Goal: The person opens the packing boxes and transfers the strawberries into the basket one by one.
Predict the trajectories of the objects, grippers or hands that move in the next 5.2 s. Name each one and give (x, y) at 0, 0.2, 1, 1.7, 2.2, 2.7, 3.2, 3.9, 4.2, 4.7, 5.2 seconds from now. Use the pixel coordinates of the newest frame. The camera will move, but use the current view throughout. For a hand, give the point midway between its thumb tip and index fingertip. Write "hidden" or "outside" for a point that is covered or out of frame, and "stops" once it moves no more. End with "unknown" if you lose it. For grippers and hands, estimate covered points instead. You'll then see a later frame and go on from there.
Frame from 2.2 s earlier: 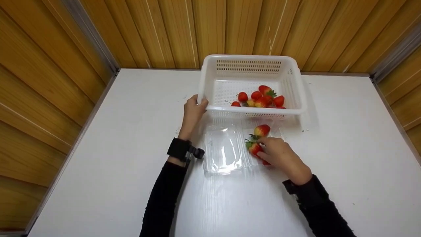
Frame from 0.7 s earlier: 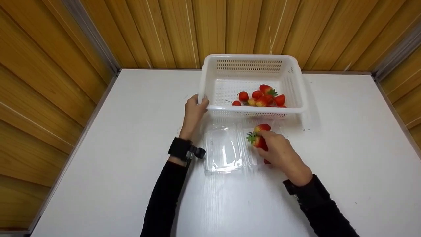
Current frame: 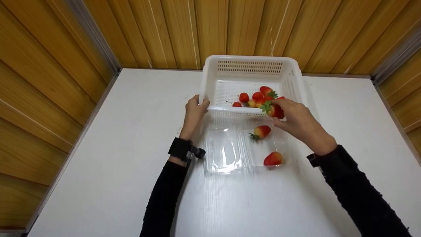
red strawberry with large green leaves: (274, 110) (273, 102) (266, 95) (260, 98) (262, 104) stops
red strawberry with yellow shoulder: (274, 159) (274, 159) (274, 159) (274, 159) (274, 159) (274, 159) (274, 159) (267, 157) (265, 155) (266, 154) (265, 149)
right hand: (276, 114) (277, 106) (269, 100) (262, 102) (261, 104) (264, 123) (277, 154) (271, 161) (268, 159) (268, 158) (267, 153)

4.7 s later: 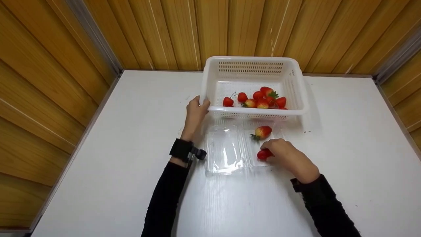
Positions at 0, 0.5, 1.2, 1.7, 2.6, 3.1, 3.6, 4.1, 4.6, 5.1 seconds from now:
red strawberry with yellow shoulder: (265, 155) (265, 150) (264, 147) (265, 139) (260, 112) (249, 96) (247, 96) (247, 96) (246, 97) hidden
right hand: (269, 158) (268, 154) (267, 150) (267, 142) (262, 115) (253, 101) stops

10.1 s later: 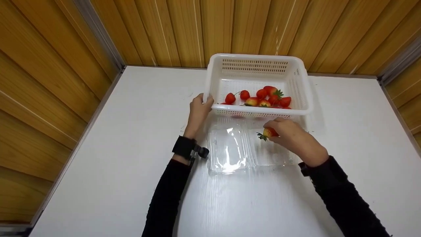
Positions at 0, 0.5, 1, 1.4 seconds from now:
red-yellow strawberry with green leaves: (270, 132) (271, 116) (274, 100) (263, 94)
right hand: (272, 137) (273, 122) (276, 105) (265, 100)

